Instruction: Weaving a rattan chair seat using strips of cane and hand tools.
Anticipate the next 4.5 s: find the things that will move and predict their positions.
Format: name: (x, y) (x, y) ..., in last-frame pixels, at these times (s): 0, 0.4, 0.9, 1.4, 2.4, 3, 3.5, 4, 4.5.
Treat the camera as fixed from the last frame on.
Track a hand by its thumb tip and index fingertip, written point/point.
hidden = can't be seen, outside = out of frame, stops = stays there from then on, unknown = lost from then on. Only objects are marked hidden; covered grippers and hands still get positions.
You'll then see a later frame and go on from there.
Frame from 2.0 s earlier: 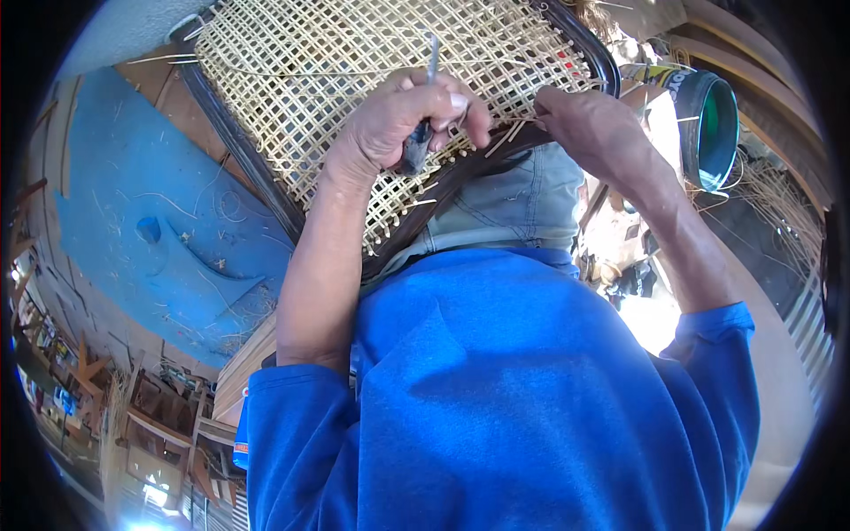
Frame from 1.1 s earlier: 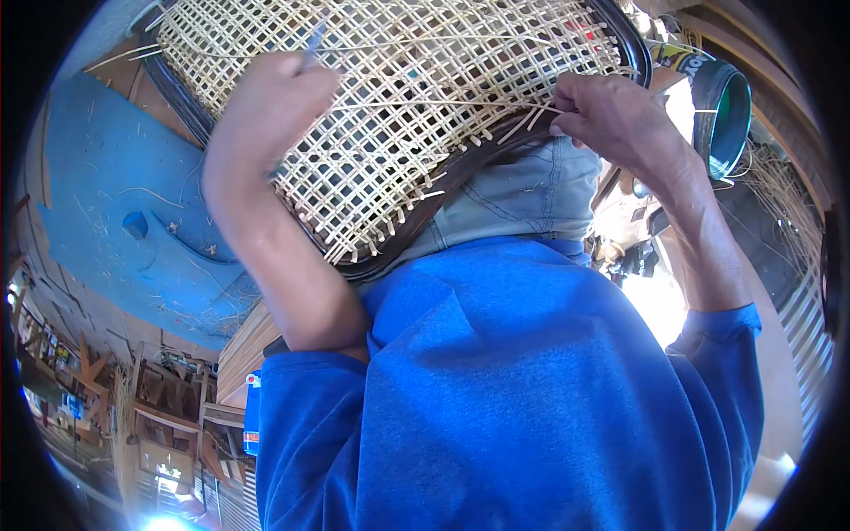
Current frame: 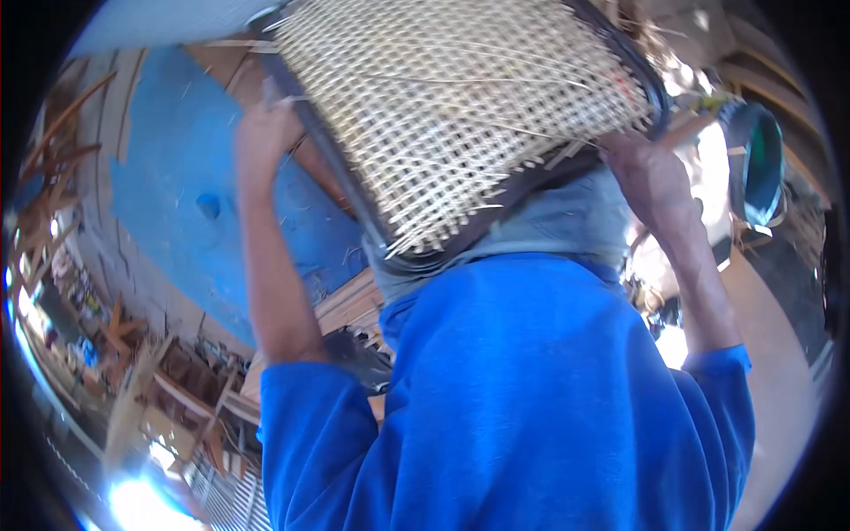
pruning shears with black loop strap: hidden hidden (622, 266) (616, 269) (631, 227) (609, 201) (601, 193) (608, 203) (614, 207)
small pointed knife: (270, 93) (243, 64) (547, 125) (533, 101) (550, 106) (537, 96) (555, 100) (570, 161) (545, 103)
long cane strip: (458, 117) (599, 135) (609, 130) stops
dark-framed chair with woven cane panel: (445, 100) (445, 100) (442, 63) (449, 56) (439, 80) (438, 84) (442, 90) (448, 104) (440, 96)
left hand: (285, 100)/(278, 108) (328, 32)/(314, 38) (538, 140)/(521, 128) (539, 116)/(521, 119) (552, 134)/(532, 137) (554, 125)/(535, 136) (563, 113)/(542, 117) (561, 173)/(534, 173) (549, 120)/(528, 126)
right hand: (612, 155)/(611, 148) (654, 231)/(652, 220) (621, 262)/(628, 258) (610, 273)/(616, 276) (607, 199)/(606, 228) (584, 183)/(596, 218) (577, 185)/(590, 221) (585, 188)/(590, 222) (588, 192)/(590, 225)

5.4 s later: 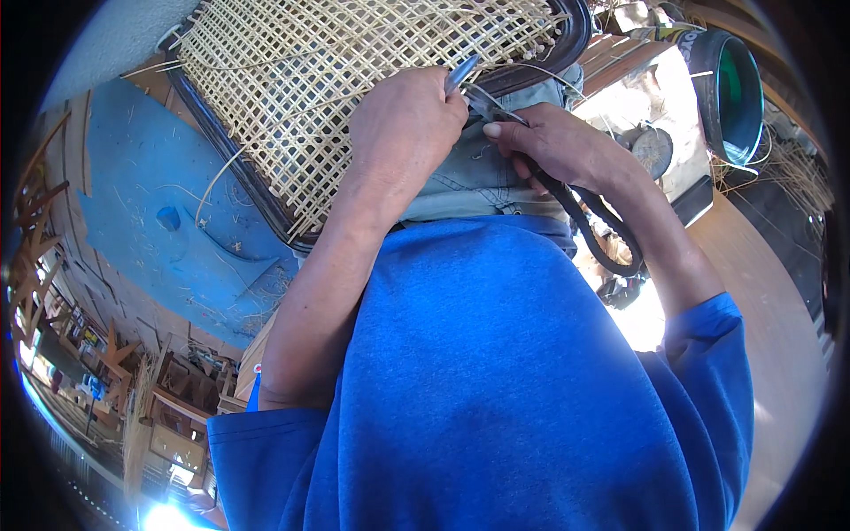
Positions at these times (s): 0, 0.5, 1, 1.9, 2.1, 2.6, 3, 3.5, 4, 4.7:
pruning shears with black loop strap: (515, 135) (512, 126) (512, 174) (517, 178) stops
small pointed knife: (460, 74) (466, 75) (475, 56) (458, 4) (463, 3) (489, 1) outside outside (488, 1) (488, 1)
long cane strip: (525, 65) (525, 65) (525, 65) (525, 65) (525, 65) (270, 127) stops
left hand: (454, 97)/(441, 102) (456, 97)/(442, 102) (448, 80)/(436, 73) (455, 12)/(446, 18) (455, 11)/(450, 19) (471, 44)/(476, 41) (479, 41)/(481, 37) (486, 39)/(488, 35) (477, 41)/(480, 37) (478, 40)/(481, 35)
right hand: (488, 126)/(522, 167) (485, 131)/(511, 157) (532, 153)/(543, 117) (511, 64)/(495, 55) (508, 59)/(496, 52) (506, 48)/(516, 48) (516, 59)/(514, 53) (522, 56)/(528, 55) (508, 61)/(518, 57) (508, 61)/(513, 52)

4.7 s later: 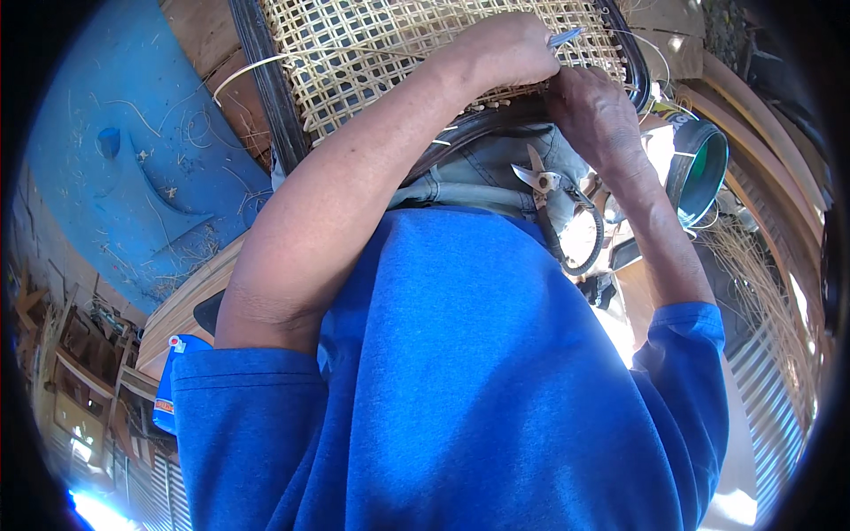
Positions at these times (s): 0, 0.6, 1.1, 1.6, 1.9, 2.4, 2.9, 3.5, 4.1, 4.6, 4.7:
small pointed knife: (563, 37) (549, 58) (528, 55) (524, 54) (529, 56) (523, 53) (484, 32) (482, 84) (534, 72) (515, 55) (527, 66)
dark-framed chair with woven cane panel: (396, 37) (399, 24) (396, 19) (399, 16) (395, 15) (398, 16) (386, 9) (408, 40) (401, 35) (402, 18) (404, 18)
left hand: (540, 63)/(537, 59) (516, 73)/(516, 60) (510, 75)/(507, 53) (505, 76)/(505, 52) (502, 73)/(504, 55) (512, 79)/(504, 55) (481, 59)/(459, 42) (475, 98)/(456, 92) (519, 93)/(502, 80) (510, 83)/(489, 78) (525, 90)/(501, 80)
right hand: (555, 91)/(561, 85) (549, 86)/(543, 71) (539, 84)/(526, 71) (529, 84)/(521, 73) (531, 85)/(526, 73) (541, 93)/(527, 77) (538, 90)/(533, 81) (545, 95)/(542, 79) (551, 95)/(534, 76) (578, 90)/(576, 70) (574, 98)/(570, 83)

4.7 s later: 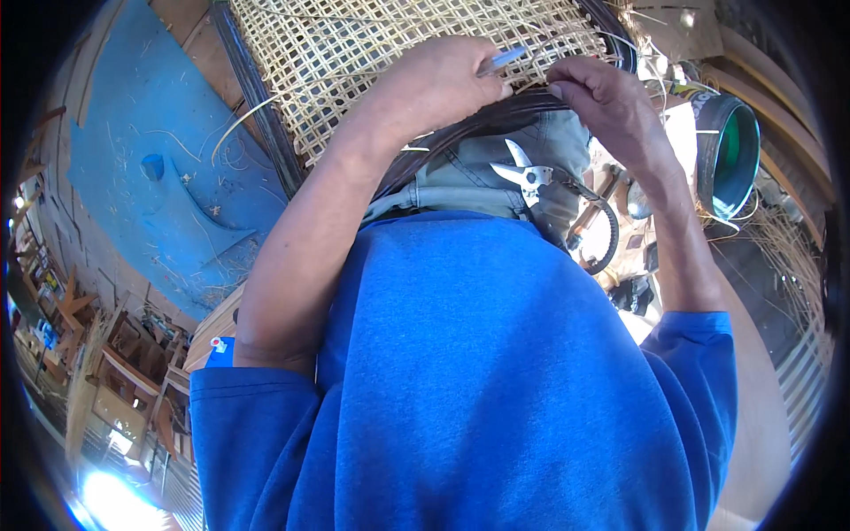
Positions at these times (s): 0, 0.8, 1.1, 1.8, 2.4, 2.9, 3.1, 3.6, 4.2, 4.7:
small pointed knife: (502, 60) (559, 34) (566, 36) (558, 33) (550, 33) (557, 33) (558, 35) (549, 48) (487, 45) (450, 31)
long cane strip: (292, 90) (320, 82) (326, 80) (325, 82) (326, 83) (328, 80) (327, 81) (326, 103) (546, 80) (487, 76)
dark-framed chair with woven cane panel: (372, 40) (407, 59) (414, 59) (400, 55) (396, 58) (400, 59) (398, 60) (384, 46) (375, 23) (407, 2)
left hand: (502, 85)/(482, 79) (527, 58)/(528, 55) (534, 60)/(535, 55) (527, 54)/(527, 52) (526, 27)/(517, 32) (531, 28)/(524, 34) (531, 30)/(522, 35) (510, 67)/(519, 58) (482, 72)/(484, 44) (452, 62)/(456, 46)
right hand: (557, 82)/(552, 69) (553, 84)/(551, 78) (556, 92)/(570, 87) (561, 93)/(566, 76) (558, 91)/(559, 81) (552, 84)/(559, 79) (552, 80)/(564, 79) (535, 68)/(547, 58) (641, 185)/(634, 188) (593, 249)/(590, 246)

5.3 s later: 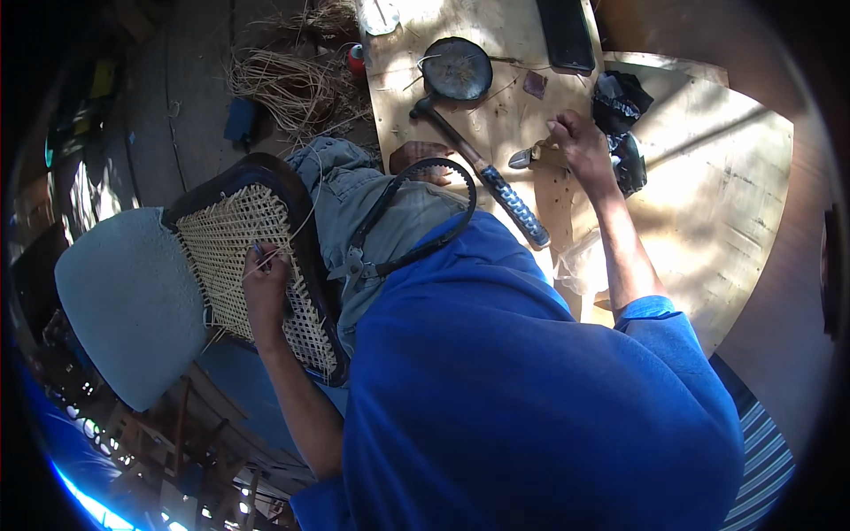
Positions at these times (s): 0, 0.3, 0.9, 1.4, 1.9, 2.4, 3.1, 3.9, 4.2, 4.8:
small pointed knife: (260, 255) (256, 265) (299, 279) (292, 209) (289, 206) (289, 202) (289, 194) (286, 180) (291, 191) (272, 237)
hooked metal awl: (521, 64) (521, 64) (530, 18) outside (336, 213) (323, 190) (298, 207) (243, 228) (252, 229) (273, 219)
long cane strip: (292, 239) (291, 245) (278, 259) (267, 237) (266, 278) (262, 274) (258, 265) (289, 361) (282, 371) (264, 300)
dark-framed chair with woven cane panel: (252, 265) (246, 273) (252, 279) (265, 288) (278, 296) (285, 293) (282, 286) (282, 275) (277, 283) (270, 305)
left hand: (280, 255)/(276, 249) (282, 260)/(275, 252) (302, 284)/(307, 284) (294, 224)/(296, 208) (283, 219)/(283, 205) (286, 216)/(287, 210) (290, 209)/(293, 198) (287, 194)/(286, 188) (277, 209)/(276, 197) (268, 248)/(268, 246)
right hand: (555, 121)/(557, 120) (524, 87)/(523, 79) (559, 44)/(553, 34) outside (322, 229)/(311, 228) (313, 214)/(303, 212) (301, 231)/(294, 231) (199, 199)/(215, 219) (174, 183)/(191, 206) (238, 204)/(273, 215)

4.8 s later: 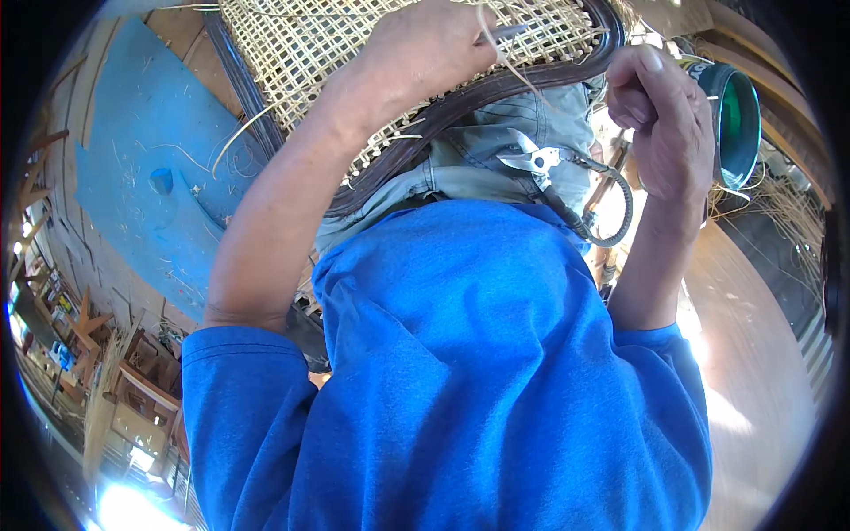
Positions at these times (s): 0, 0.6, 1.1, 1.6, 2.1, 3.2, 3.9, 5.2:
pruning shears with black loop strap: (550, 169) (550, 169) (564, 166) (599, 188) (554, 164) (539, 147) (519, 120) (513, 160)
small pointed knife: (502, 33) (499, 80) (501, 120) (479, 125) (479, 129) (473, 112) (460, 103) (439, 69)
long cane strip: (511, 66) (509, 90) (500, 97) (495, 104) (495, 104) (495, 104) (495, 104) (278, 108)
dark-framed chair with woven cane panel: (359, 46) (368, 37) (371, 34) (375, 34) (377, 36) (371, 50) (381, 53) (383, 55)
left hand: (488, 30)/(470, 24) (478, 80)/(488, 68) (461, 109)/(475, 96) (460, 120)/(475, 99) (447, 127)/(469, 104) (474, 121)/(462, 115) (462, 104)/(446, 103) (455, 83)/(442, 106)
right hand: (649, 53)/(623, 82) (624, 144)/(624, 157) (604, 179)/(604, 159) (582, 208)/(582, 179) (535, 191)/(544, 218) (531, 167)/(547, 194) (498, 142)/(530, 161) (516, 63)/(528, 55)

